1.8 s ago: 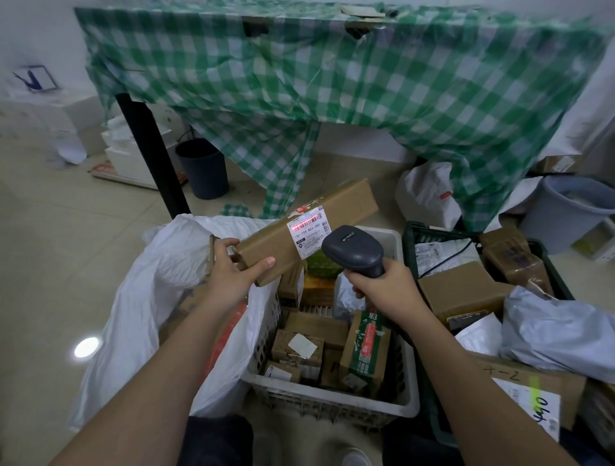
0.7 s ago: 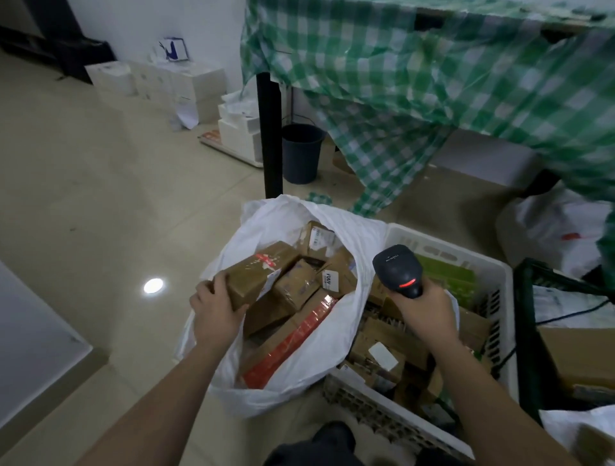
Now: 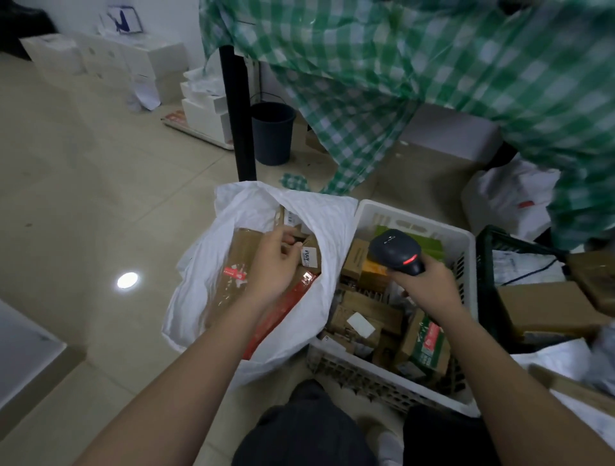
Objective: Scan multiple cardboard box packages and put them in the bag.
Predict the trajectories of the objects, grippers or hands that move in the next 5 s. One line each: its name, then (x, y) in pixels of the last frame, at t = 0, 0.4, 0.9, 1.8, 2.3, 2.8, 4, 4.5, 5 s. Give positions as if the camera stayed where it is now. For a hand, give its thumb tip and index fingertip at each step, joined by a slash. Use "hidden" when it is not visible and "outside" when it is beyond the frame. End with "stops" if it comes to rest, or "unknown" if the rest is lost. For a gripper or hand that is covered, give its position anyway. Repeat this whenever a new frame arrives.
black handheld barcode scanner: (397, 253) (497, 271) (513, 273) (517, 243) (444, 276) (421, 296) (438, 294) (480, 277) (475, 278)
cardboard box with green and red tape: (424, 346) (424, 346) (432, 343) (426, 262) (390, 336) (375, 339) (387, 334) (403, 269) (402, 265)
left hand: (297, 242)/(299, 232) (424, 298)/(412, 283) (465, 357)/(423, 302) (414, 250)/(404, 239) (405, 307)/(400, 296) (396, 313)/(368, 273) (403, 319)/(378, 276) (400, 255)/(377, 235) (404, 251)/(374, 229)
right hand: (388, 271)/(397, 261) (478, 286)/(488, 289) (493, 285)/(500, 289) (490, 252)/(494, 252) (427, 308)/(434, 291) (409, 323)/(415, 304) (423, 313)/(429, 308) (468, 300)/(472, 301) (472, 303)/(486, 310)

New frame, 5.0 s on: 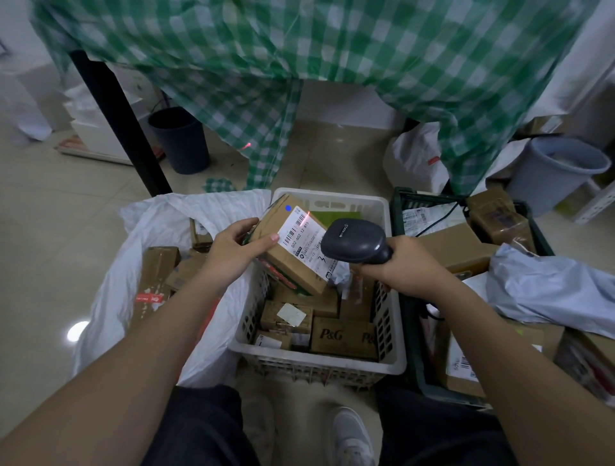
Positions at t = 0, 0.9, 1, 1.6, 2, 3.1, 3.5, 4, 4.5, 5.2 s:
black handheld barcode scanner: (357, 242) (292, 221) (275, 226) (256, 239) (269, 235) (355, 232) (361, 229) (374, 208) (365, 210) (327, 235)
cardboard box with green and red tape: (298, 246) (152, 224) (115, 239) (190, 260) (198, 258) (195, 271) stops
small cardboard box with dark printed tape: (278, 250) (278, 250) (278, 250) (278, 250) (278, 250) (282, 242) (298, 245) (300, 222) (300, 226) (279, 223)
left hand: (279, 233)/(260, 217) (131, 220)/(94, 210) (97, 235)/(55, 230) (180, 269)/(151, 256) (178, 267)/(178, 259) (296, 260)/(283, 239) (302, 255)/(293, 234) (282, 214)/(262, 202) (267, 200)/(263, 203) (261, 225)/(239, 213)
right hand: (359, 268)/(374, 271) (287, 245)/(296, 245) (271, 249)/(280, 249) (254, 256)/(267, 261) (263, 254)/(279, 255) (343, 246)/(347, 251) (348, 243)/(352, 249) (355, 218)/(361, 221) (340, 227)/(352, 217) (320, 258)/(329, 259)

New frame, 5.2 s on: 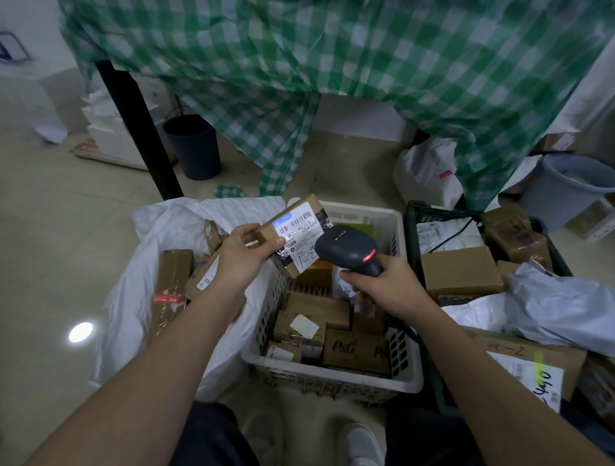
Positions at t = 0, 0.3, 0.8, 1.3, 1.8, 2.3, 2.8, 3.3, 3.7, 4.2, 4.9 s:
black handheld barcode scanner: (350, 251) (348, 249) (347, 246) (309, 216) (229, 193) (217, 213) (219, 212) (226, 137) (242, 80) (259, 153) (294, 204)
small cardboard box with dark printed tape: (298, 235) (299, 233) (296, 232) (215, 222) (156, 264) (184, 269) (182, 271) (182, 271) hidden hidden hidden
large white woven sack: (184, 293) (184, 293) (184, 293) (184, 293) (196, 297) (211, 301) (223, 307) (187, 270) (153, 237) (159, 275) (187, 293)
left hand: (283, 238)/(260, 225) (286, 235)/(263, 218) (283, 234)/(258, 217) (189, 227)/(159, 219) (136, 262)/(112, 253) (157, 270)/(156, 266) (144, 294)/(120, 298) (48, 189)/(61, 187) outside outside (126, 234)/(121, 219)
right hand: (343, 274)/(351, 274) (344, 276)/(350, 281) (346, 273)/(352, 283) (296, 241)/(306, 246) (221, 212)/(235, 214) (227, 230)/(230, 224) (227, 229)/(228, 222) (231, 159)/(233, 159) (239, 111)/(242, 107) (260, 190)/(262, 188) (284, 231)/(294, 232)

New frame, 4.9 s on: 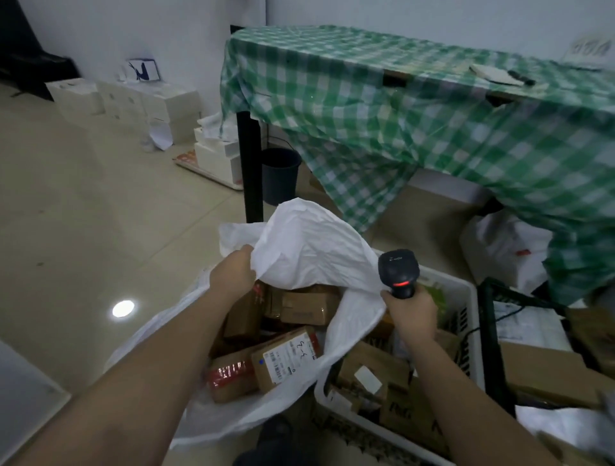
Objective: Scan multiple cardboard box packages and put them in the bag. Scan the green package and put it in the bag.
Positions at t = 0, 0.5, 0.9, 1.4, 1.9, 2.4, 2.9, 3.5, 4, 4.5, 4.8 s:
black handheld barcode scanner: (399, 274) (355, 229) (395, 113) (412, 215) (458, 268) (554, 350) (496, 317) (485, 319) (516, 342) (476, 321) (476, 321)
white plastic mailer package: (410, 343) (410, 343) (410, 343) (410, 343) (410, 343) (410, 343) (416, 337) (403, 332) (416, 344) (395, 327) (394, 330)
large white woven sack: (274, 322) (277, 312) (271, 228) (270, 301) (284, 345) (236, 307) stops
left hand: (253, 268)/(249, 253) (257, 241)/(246, 240) (190, 73)/(194, 88) (219, 209)/(207, 212) (306, 217)/(287, 187) (472, 327)/(472, 304) (444, 349)/(423, 325) (415, 347)/(406, 330) (424, 356)/(422, 348) (426, 355)/(408, 337) (411, 342)/(407, 336)
right hand: (385, 295)/(394, 299) (349, 253)/(356, 247) (377, 141)/(386, 133) (393, 242)/(401, 233) (447, 299)/(459, 286) (538, 374)/(548, 377) (483, 327)/(491, 337) (472, 328)/(480, 339) (494, 353)/(505, 365) (466, 331)/(471, 337) (463, 329)/(472, 339)

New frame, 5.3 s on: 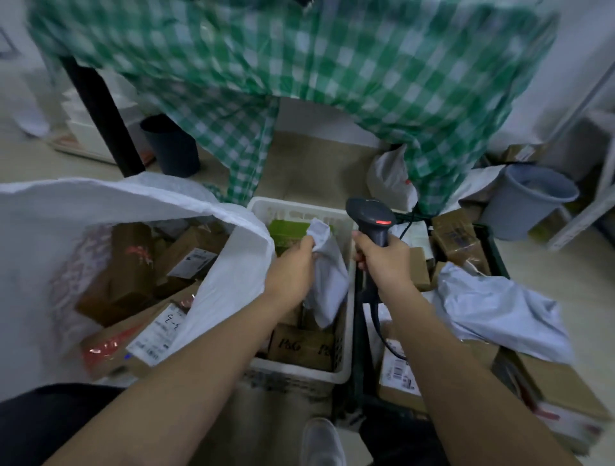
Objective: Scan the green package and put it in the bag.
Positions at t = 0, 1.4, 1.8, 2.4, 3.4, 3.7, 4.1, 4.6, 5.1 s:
black handheld barcode scanner: (372, 220) (278, 296) (273, 321) (287, 309) (257, 290) (249, 299) (246, 300) (230, 265) (236, 264)
white plastic mailer package: (326, 272) (265, 326) (261, 354) (268, 335) (221, 295) (229, 305) (226, 304) (195, 324) (144, 306)
left hand: (312, 254)/(311, 251) (236, 353)/(225, 343) (231, 335)/(226, 343) (243, 346)/(230, 340) (192, 310)/(189, 302) (203, 319)/(204, 307) (201, 314)/(199, 305) (138, 309)/(140, 318) (146, 286)/(133, 264)
right hand: (354, 233)/(360, 241) (259, 325)/(277, 308) (276, 354)/(275, 343) (281, 340)/(289, 326) (249, 316)/(263, 315) (248, 327)/(255, 335) (252, 332)/(255, 340) (228, 294)/(238, 302) (231, 290)/(239, 297)

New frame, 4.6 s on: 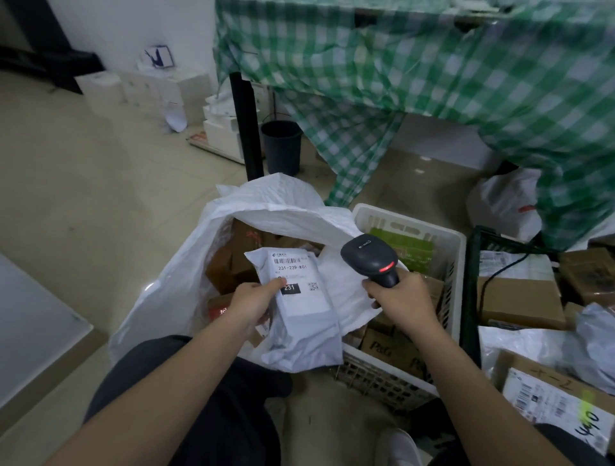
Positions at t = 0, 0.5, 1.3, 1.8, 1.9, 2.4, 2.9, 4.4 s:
black handheld barcode scanner: (371, 259) (373, 260) (495, 237) (461, 218) (455, 222) (462, 224) (514, 178) (422, 288)
white plastic mailer package: (298, 307) (258, 282) stops
green box package: (406, 250) (406, 250) (406, 250) (405, 245) (401, 247) (397, 242) (429, 184) (371, 328)
left hand: (284, 281)/(281, 289) (299, 263)/(285, 244) (443, 255)/(441, 237) (416, 251)/(412, 224) (407, 260)/(407, 229) (402, 257)/(403, 230) (432, 189)/(410, 177) (362, 331)/(354, 279)
right hand: (366, 284)/(374, 293) (367, 282)/(373, 289) (475, 248)/(477, 256) (445, 225)/(447, 234) (442, 228)/(444, 237) (447, 231)/(449, 238) (493, 192)/(501, 203) (408, 311)/(418, 309)

